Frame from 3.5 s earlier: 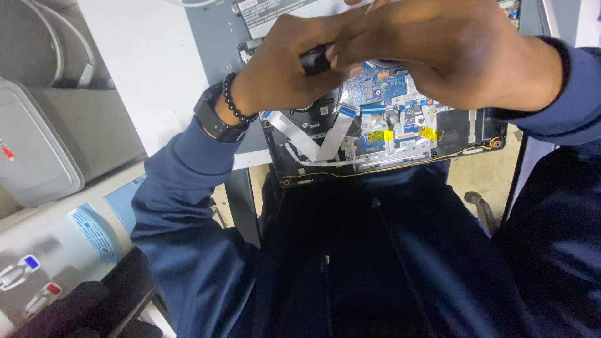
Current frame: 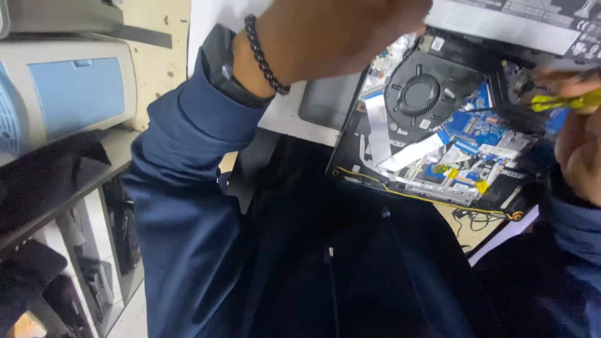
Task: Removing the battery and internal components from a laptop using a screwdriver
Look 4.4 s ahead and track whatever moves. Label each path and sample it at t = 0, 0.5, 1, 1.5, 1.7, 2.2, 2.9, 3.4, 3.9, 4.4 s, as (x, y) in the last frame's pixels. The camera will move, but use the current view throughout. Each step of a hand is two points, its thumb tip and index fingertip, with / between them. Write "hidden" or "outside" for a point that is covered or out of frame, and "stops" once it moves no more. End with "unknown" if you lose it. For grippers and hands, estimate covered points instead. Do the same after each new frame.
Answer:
yellow-handled screwdriver: (549, 102) (540, 62) (484, 90) (481, 87) (487, 93) (491, 99) (471, 86) (496, 108) (499, 141) (480, 152)
left hand: (387, 11)/(416, 14) (382, 68)/(381, 31) (378, 83)/(381, 49) (384, 71)/(371, 51) (386, 73)/(369, 51) (357, 84)/(369, 52) (354, 56)/(352, 61) (349, 51)/(343, 72) (352, 133)/(353, 106) (360, 125)/(370, 117)
right hand: outside/(564, 91) (516, 77)/(519, 59) (462, 97)/(442, 88) (407, 134)/(435, 84) (406, 129)/(430, 90) (406, 125)/(437, 101) (384, 135)/(433, 73) (400, 131)/(437, 100) (425, 151)/(445, 124) (414, 160)/(416, 143)

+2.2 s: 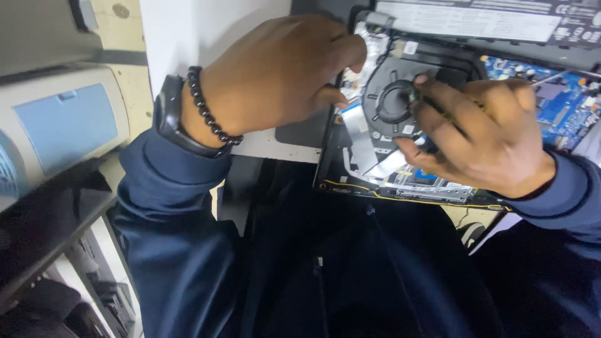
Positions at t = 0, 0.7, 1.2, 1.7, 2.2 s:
yellow-handled screwdriver: (479, 105) (457, 94) (486, 114) (493, 143) (473, 161)
left hand: (339, 101)/(347, 69) (332, 74)/(330, 81) (326, 71)/(322, 94) (341, 150)/(337, 125) (348, 142)/(356, 133)
right hand: (395, 137)/(424, 111) (373, 148)/(416, 81) (389, 143)/(424, 109) (418, 157)/(436, 128) (407, 173)/(406, 157)

